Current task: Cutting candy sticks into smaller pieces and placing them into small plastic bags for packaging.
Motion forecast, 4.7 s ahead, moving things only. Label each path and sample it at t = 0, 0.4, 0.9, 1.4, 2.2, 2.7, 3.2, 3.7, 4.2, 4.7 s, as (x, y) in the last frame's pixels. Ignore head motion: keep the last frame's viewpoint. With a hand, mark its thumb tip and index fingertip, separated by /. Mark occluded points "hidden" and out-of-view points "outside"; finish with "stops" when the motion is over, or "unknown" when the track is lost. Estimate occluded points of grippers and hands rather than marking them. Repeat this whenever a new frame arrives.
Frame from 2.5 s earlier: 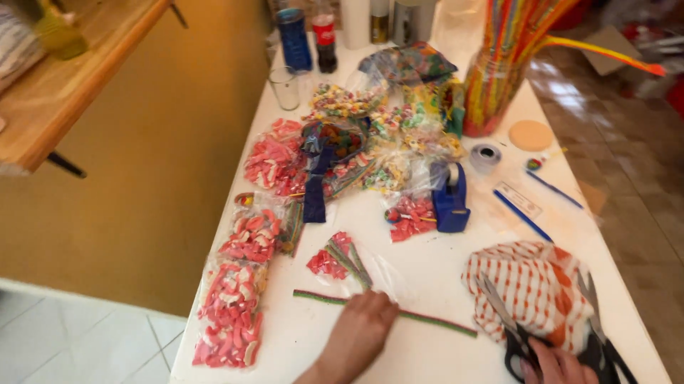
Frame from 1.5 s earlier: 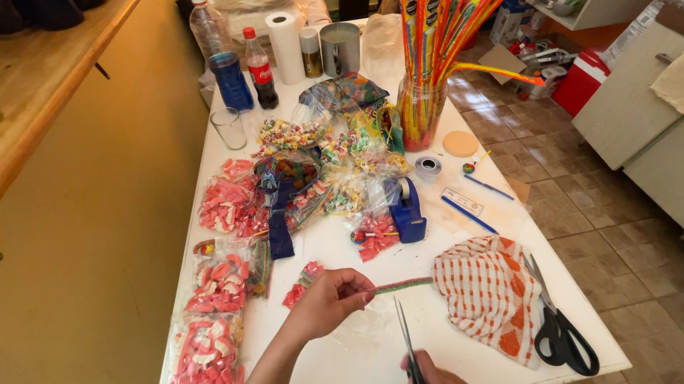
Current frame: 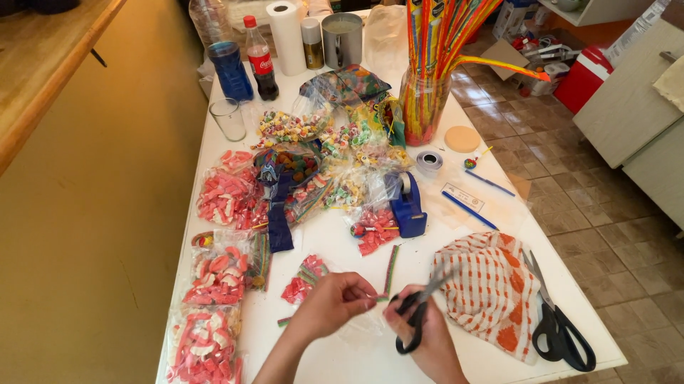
rainbow candy stick: (347, 306) (361, 304) (373, 290) (370, 303) (407, 262) (405, 264) (413, 293) (431, 330) (399, 324) (404, 320)
smaller black-handled scissors: (419, 302) (447, 269) (412, 334) (411, 328) (468, 338) (482, 296) stops
small clear bag of red candies and candy sticks: (308, 282) (308, 282) (308, 282) (308, 282) (308, 282) (308, 282) (308, 282) (308, 282) (323, 283) (325, 288)
left hand: (375, 302)/(373, 298) (353, 312)/(357, 310) (371, 294)/(374, 293) (378, 300)/(377, 302) (410, 257)/(398, 249) (396, 276)/(391, 253) (400, 302)/(393, 272) (358, 333)/(367, 328) (369, 322)/(365, 310) (357, 323)/(367, 304)
right hand: (388, 312)/(397, 300) (408, 274)/(423, 264) (416, 371)/(415, 358) (422, 354)/(410, 347) (460, 349)/(479, 341) (471, 314)/(482, 292) (417, 300)/(411, 289) (444, 346)/(442, 326) (412, 337)/(411, 323) (412, 328)/(412, 317)

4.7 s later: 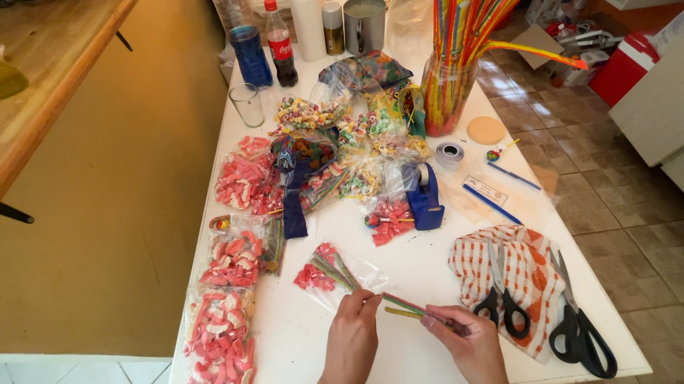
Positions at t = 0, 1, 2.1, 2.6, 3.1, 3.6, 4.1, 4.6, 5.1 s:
rainbow candy stick: (415, 311) (342, 298) hidden hidden hidden hidden hidden hidden hidden
small clear bag of red candies and candy sticks: (335, 276) (324, 309) (351, 309) (317, 339) (333, 302) (338, 295) (341, 289) (341, 293) (335, 276)
left hand: (367, 312)/(378, 294) (384, 344)/(392, 328) (356, 323)/(335, 300) (357, 336)/(355, 294) (354, 294)/(353, 268) (330, 268)/(320, 271) (357, 314)/(343, 266) (359, 315)/(348, 277) (342, 288)/(337, 276)
right hand: (423, 320)/(423, 310) (373, 320)/(372, 322) (388, 273)/(396, 253) (342, 277)/(345, 255) (359, 301)/(356, 270) (365, 275)/(369, 252) (366, 266)/(374, 247) (370, 271)/(375, 251) (351, 298)/(354, 268)

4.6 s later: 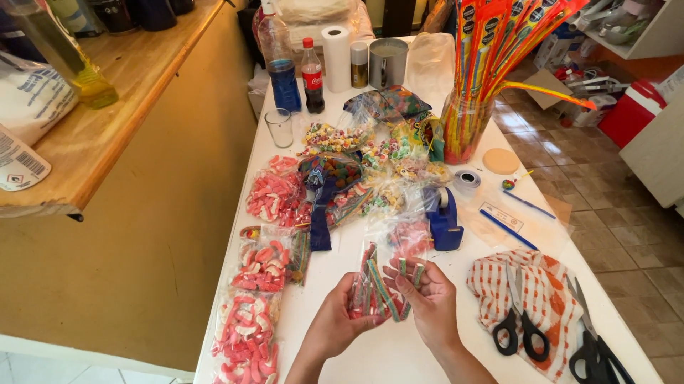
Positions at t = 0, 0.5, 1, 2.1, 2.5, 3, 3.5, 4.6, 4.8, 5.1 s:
small clear bag of red candies and candy sticks: (386, 282) (381, 267) (378, 269) (369, 309) stops
left hand: (386, 319)/(376, 283) (371, 292)/(366, 281) (383, 286)/(367, 253) outside/(380, 349) (375, 369)/(384, 352) (366, 358)/(368, 348) (357, 343)/(356, 334) (356, 337)/(352, 331) stops
right hand: (398, 278)/(402, 260) (379, 302)/(382, 275) (374, 285)/(373, 276) (409, 366)/(400, 359) (419, 369)/(402, 360) (405, 346)/(400, 339) (422, 279)/(427, 269) (455, 243)/(454, 248) (454, 252)/(451, 254) (388, 313)/(394, 319)

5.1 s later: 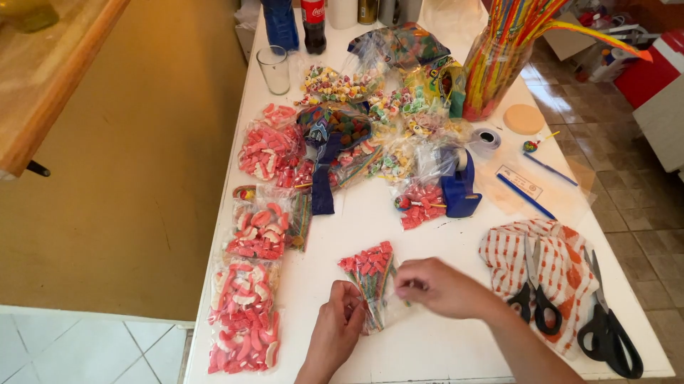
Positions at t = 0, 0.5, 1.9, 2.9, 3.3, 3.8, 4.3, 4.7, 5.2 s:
small clear bag of red candies and candy sticks: (373, 283) (369, 280) (250, 238) (279, 194) stops
clear bag of pink-and-white gummies and candy sticks: (356, 162) (356, 162) (356, 162) (356, 162) (369, 154) (369, 152) (333, 171) (284, 142) (279, 147)
left hand: (361, 305)/(357, 300) (360, 307)/(364, 297) (270, 259)/(247, 227) (321, 197)/(311, 181) (366, 185)/(355, 145) (354, 140)/(348, 149) (323, 177)/(316, 163) (285, 156)/(284, 146) (352, 188)/(354, 182)
right hand: (398, 287)/(405, 293) (372, 295)/(388, 299) (274, 194)/(275, 194) (421, 182)/(427, 187) (382, 211)/(381, 206) (396, 194)/(393, 178) (357, 189)/(366, 156) (386, 208)/(382, 181) (389, 206)/(398, 215)

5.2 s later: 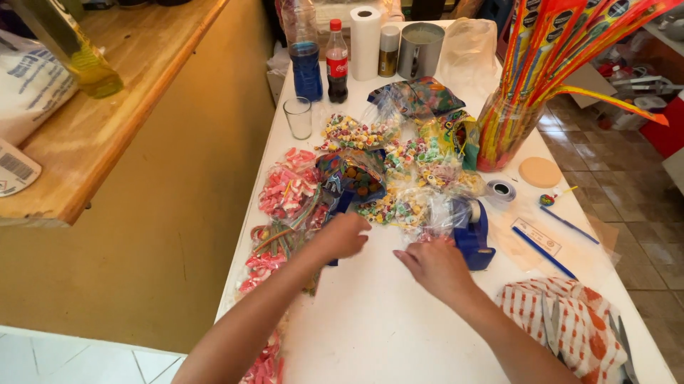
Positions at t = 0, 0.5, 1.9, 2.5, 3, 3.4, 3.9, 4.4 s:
clear bag of yellow and multicolored candies: (393, 208) (405, 207) (397, 286) (398, 297) (321, 281) (305, 294) (343, 272) (364, 237)
left hand: (365, 235)/(368, 228) (383, 210)/(376, 201) (389, 295)/(384, 263) (401, 292)/(391, 278) (309, 279)/(302, 271) (296, 300)/(292, 291) (336, 269)/(336, 261) (360, 267)/(347, 251)
right hand: (401, 256)/(409, 265) (407, 267)/(407, 262) (395, 308)/(402, 258) (402, 274)/(403, 261) (397, 355)/(427, 305) outside/(305, 338) outside/(486, 353) (402, 325)/(436, 284)

